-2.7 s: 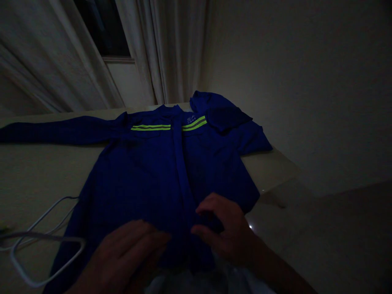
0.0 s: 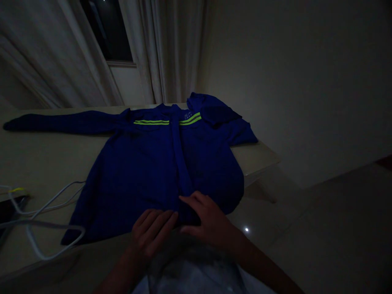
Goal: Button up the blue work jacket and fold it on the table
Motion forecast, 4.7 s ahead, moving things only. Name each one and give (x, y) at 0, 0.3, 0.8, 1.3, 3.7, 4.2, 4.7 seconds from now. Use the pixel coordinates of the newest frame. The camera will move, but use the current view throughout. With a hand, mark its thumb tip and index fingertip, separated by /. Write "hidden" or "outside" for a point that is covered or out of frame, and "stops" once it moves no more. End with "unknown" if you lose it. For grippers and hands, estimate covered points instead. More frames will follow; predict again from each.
left hand: (171, 224)/(177, 216) (170, 230)/(179, 221) (170, 233)/(181, 225) (168, 223)/(181, 217) (173, 220)/(170, 221) unknown
right hand: (178, 229)/(179, 201) (182, 219)/(182, 214) (183, 210)/(186, 210) (182, 205)/(186, 205) (181, 222)/(184, 219) (188, 224)/(185, 215) (179, 205)/(179, 203)

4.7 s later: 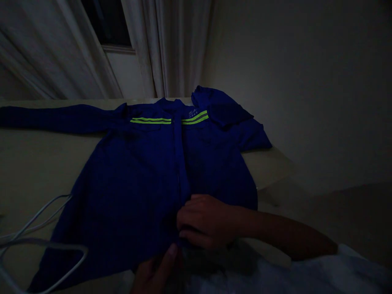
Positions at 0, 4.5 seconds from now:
left hand: (178, 244)/(178, 258) (164, 216)/(164, 191)
right hand: (183, 239)/(183, 234) (173, 140)/(176, 126)

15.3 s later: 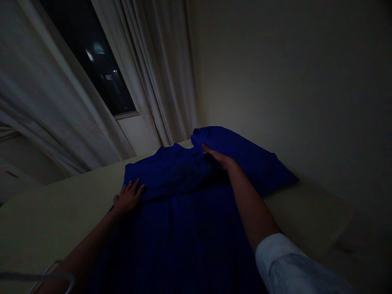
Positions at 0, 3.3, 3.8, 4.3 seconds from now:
blue work jacket with neon stripes: (183, 220) (189, 277) (190, 273) (200, 280)
left hand: (143, 185)/(138, 180) (103, 250)/(106, 238) (126, 223)/(127, 223) (112, 269)/(100, 231)
right hand: (200, 146)/(199, 155) (257, 216)/(261, 202) (258, 238)/(248, 200) (263, 209)/(263, 191)

